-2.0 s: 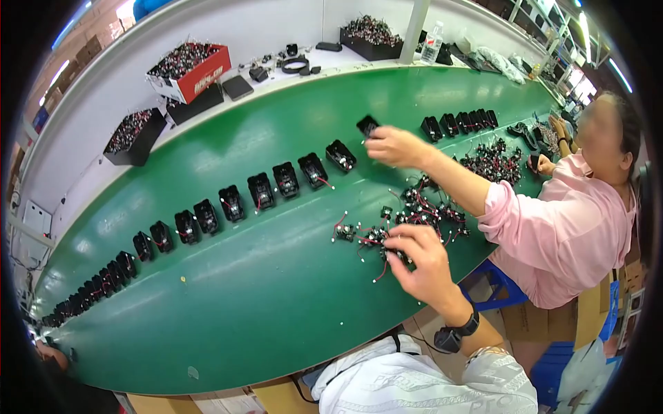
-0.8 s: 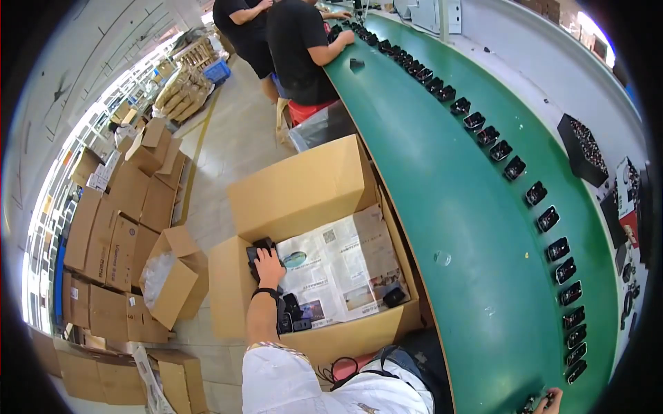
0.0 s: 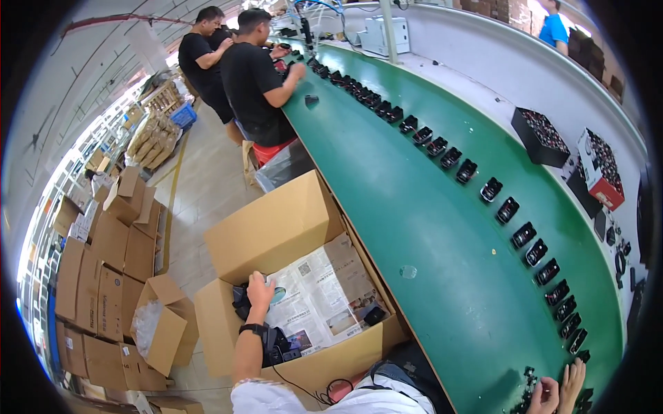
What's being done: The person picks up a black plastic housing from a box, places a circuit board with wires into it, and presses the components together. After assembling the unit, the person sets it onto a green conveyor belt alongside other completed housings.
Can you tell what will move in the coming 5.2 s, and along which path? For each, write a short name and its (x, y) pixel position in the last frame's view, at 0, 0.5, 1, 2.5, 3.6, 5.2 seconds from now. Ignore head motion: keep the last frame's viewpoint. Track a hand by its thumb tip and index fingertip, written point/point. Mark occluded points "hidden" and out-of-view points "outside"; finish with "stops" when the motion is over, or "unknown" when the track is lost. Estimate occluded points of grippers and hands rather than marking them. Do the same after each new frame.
black plastic housing: (255, 294) (455, 325) (486, 370) (493, 366) (481, 391) (482, 384)
small circuit board with wires: (541, 389) (514, 382) (499, 384) (469, 409) (478, 403) (470, 388)
left hand: (274, 283)/(263, 280) (448, 337)/(458, 305) (472, 379)/(497, 357) (467, 402)/(477, 384) (458, 408)/(495, 378) (476, 381)/(493, 368)
right hand: (539, 384)/(545, 377) (505, 383)/(516, 378) (496, 391)/(504, 387) (468, 410)/(477, 406) (472, 408)/(482, 405) (461, 404)/(480, 390)

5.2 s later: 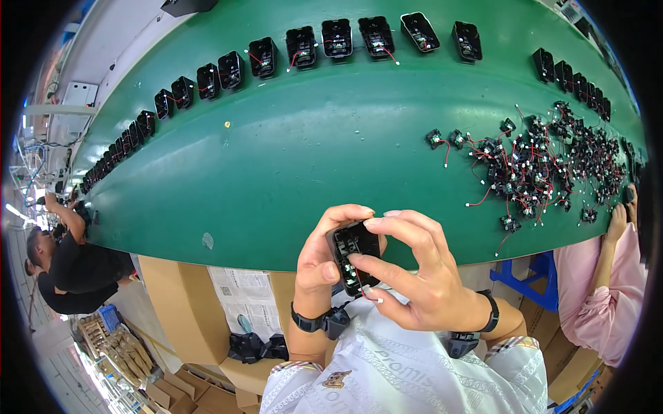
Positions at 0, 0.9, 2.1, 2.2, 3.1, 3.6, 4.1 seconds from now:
black plastic housing: (354, 257) (389, 236) (382, 238) (383, 237) (362, 235) (367, 247) (374, 242)
small circuit board with wires: (351, 272) hidden hidden hidden (376, 259) (369, 269) hidden
left hand: (331, 274)/(364, 206) (383, 212)/(383, 200) (388, 229)/(384, 200) (386, 230)/(385, 202) (349, 236)/(375, 196) (342, 241)/(381, 218) (354, 241)/(388, 216)
right hand: (373, 289)/(364, 262) (420, 231)/(390, 237) (414, 246)/(398, 231) (414, 248)/(398, 234) (381, 278)/(380, 252) (390, 267)/(375, 258) (394, 260)/(386, 253)

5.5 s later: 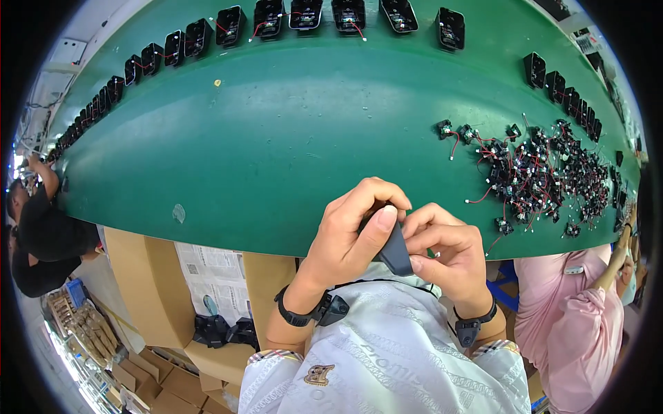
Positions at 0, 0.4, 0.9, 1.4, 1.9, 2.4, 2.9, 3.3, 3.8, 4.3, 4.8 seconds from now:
black plastic housing: (392, 244) (382, 243) (385, 250) (375, 219) (399, 214) (418, 222) (422, 229) (408, 229) (407, 237) (451, 176) (417, 204)
small circuit board with wires: hidden hidden (374, 263) (363, 225) hidden hidden hidden hidden hidden hidden hidden
left hand: (394, 210)/(401, 207) (367, 247)/(382, 223) (351, 253)/(379, 231) (338, 189)/(367, 197) (399, 199)/(390, 180) (390, 208)/(414, 201) (398, 219)/(418, 209) (387, 194)/(410, 208) (385, 205)/(413, 213) (428, 226)/(415, 160) (409, 228)/(409, 178)
right hand: (405, 265)/(400, 250) (389, 262)/(388, 251) (390, 268)/(387, 260) (378, 236)/(376, 230) (383, 247)/(393, 215) (448, 219)/(406, 224) (450, 230)/(414, 232) (440, 209)/(398, 219) (437, 227)/(397, 230) (487, 191)/(479, 172) (428, 228)/(407, 212)

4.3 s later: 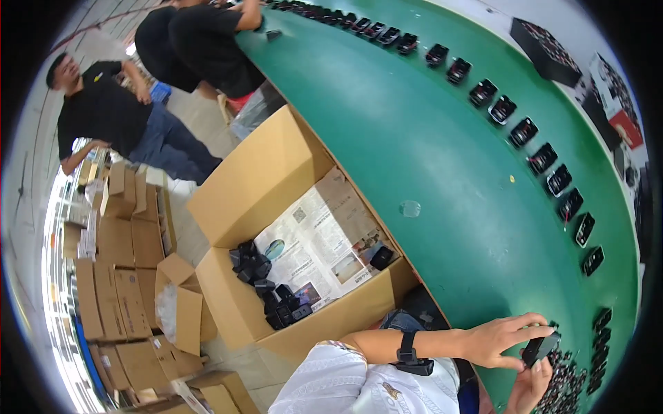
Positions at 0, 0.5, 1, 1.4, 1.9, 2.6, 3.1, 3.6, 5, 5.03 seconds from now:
black plastic housing: (540, 348) (528, 348) (601, 275) (597, 276) stops
black plastic housing: hidden hidden hidden hidden hidden hidden hidden (341, 265) (510, 354) (513, 348)
small circuit board with wires: (559, 326) (559, 326) (559, 326) (559, 326) (557, 324) (536, 325) (535, 330) (528, 325) hidden hidden
left hand: (518, 362)/(547, 329) (511, 356)/(536, 334) (508, 317)/(527, 300) (506, 322)/(523, 310) (311, 231)/(302, 217) (278, 266)/(256, 252) (284, 264)/(268, 252) (342, 276)/(338, 267) (508, 347)/(526, 327) (513, 343)/(528, 325)
right hand: (534, 370)/(539, 356) (513, 364)/(511, 348) (591, 280)/(596, 280) (584, 279)/(597, 278) (543, 336)/(553, 323) (536, 325)/(540, 318) (532, 329)/(536, 323) (536, 325)/(538, 319) (496, 364)/(506, 363) (498, 362)/(507, 362)

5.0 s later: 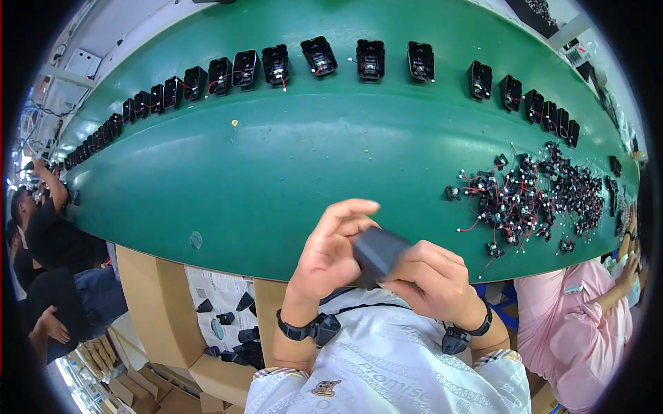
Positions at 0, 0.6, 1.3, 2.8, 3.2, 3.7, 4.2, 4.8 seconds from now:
black plastic housing: (379, 256) (380, 247) (376, 245) (559, 119) (578, 126) (566, 136) stops
left hand: (354, 260)/(374, 213) (354, 219)/(385, 211) (348, 220)/(377, 210) (398, 226)/(393, 198) (387, 223)/(389, 205) (383, 218)/(386, 210) (199, 298)/(197, 298) (219, 302)/(216, 304)
right hand: (386, 282)/(393, 273) (388, 267)/(392, 263) (384, 268)/(379, 250) (564, 143)/(565, 130) (576, 136)/(578, 134) (563, 148)/(569, 140) (515, 240)/(518, 233) (438, 210)/(445, 193)

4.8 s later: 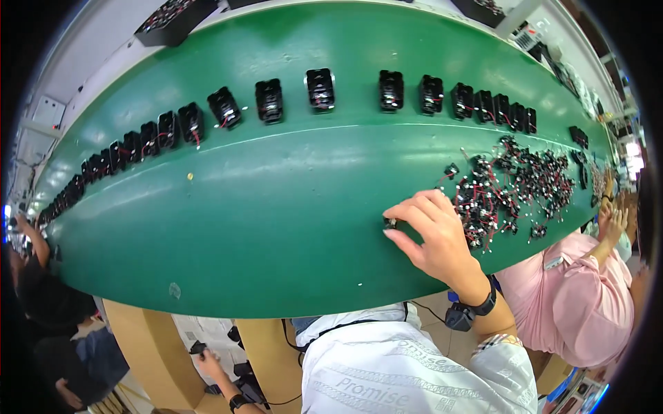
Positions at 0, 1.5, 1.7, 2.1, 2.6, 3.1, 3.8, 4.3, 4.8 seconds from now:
black plastic housing: (198, 349) (325, 236) (325, 248) (348, 263) (359, 273) (362, 278) (375, 259) (374, 256) (550, 114)
small circuit board with wires: (391, 223) (352, 202) (369, 213) (383, 253) (392, 269) (373, 286) hidden hidden hidden
left hand: (205, 351)/(202, 353) (319, 258)/(301, 228) (327, 270)/(307, 235) (333, 281)/(341, 226) (333, 280)/(350, 224) (359, 306)/(360, 242) (380, 254)/(356, 222) (372, 246)/(362, 231) (327, 247)/(323, 226)
right hand: (390, 233)/(393, 215) (361, 200)/(348, 196) (370, 202)/(363, 199) (392, 258)/(386, 244) (400, 274)/(397, 271) (380, 294)/(384, 283) (393, 271)/(379, 263) (401, 256)/(371, 262) (553, 124)/(553, 120)

